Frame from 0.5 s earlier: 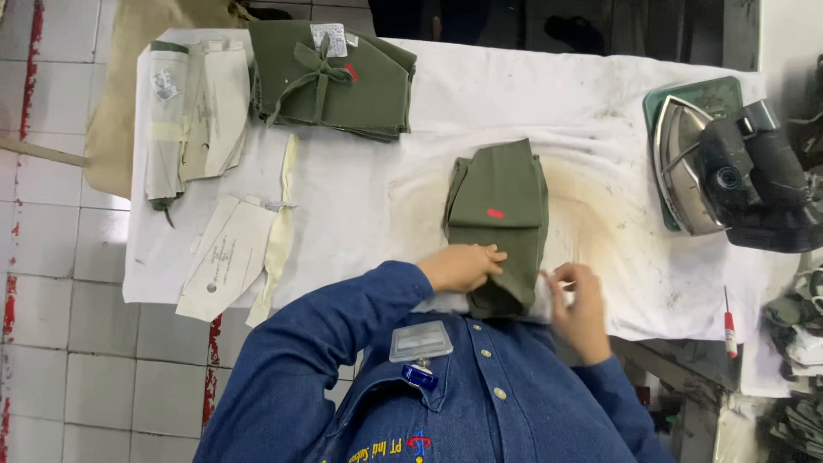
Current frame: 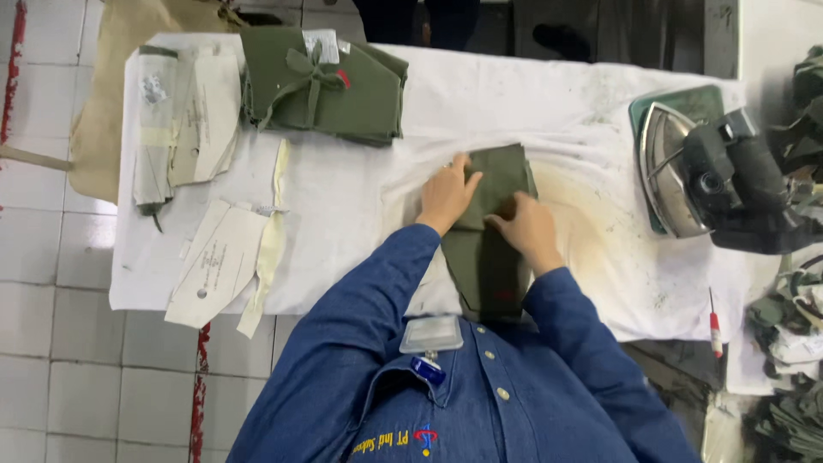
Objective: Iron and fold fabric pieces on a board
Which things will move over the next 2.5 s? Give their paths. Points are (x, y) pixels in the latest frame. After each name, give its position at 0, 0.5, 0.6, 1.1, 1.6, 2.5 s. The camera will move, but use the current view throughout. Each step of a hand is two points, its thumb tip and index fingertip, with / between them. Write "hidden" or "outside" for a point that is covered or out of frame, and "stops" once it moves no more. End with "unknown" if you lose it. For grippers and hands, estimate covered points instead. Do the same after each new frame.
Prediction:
olive green fabric piece: (489, 273) (497, 271) (498, 270) (491, 247) (496, 256) (483, 207)
left hand: (479, 181)/(468, 170) (479, 313)/(498, 267) (474, 313)/(497, 267) (483, 238)/(485, 228) (487, 247)/(492, 237) (407, 274)/(397, 275)
right hand: (495, 222)/(508, 216) (502, 302)/(520, 294) (502, 302)/(519, 288) (552, 262)/(561, 264) (507, 281)/(521, 273) (482, 225)/(491, 215)

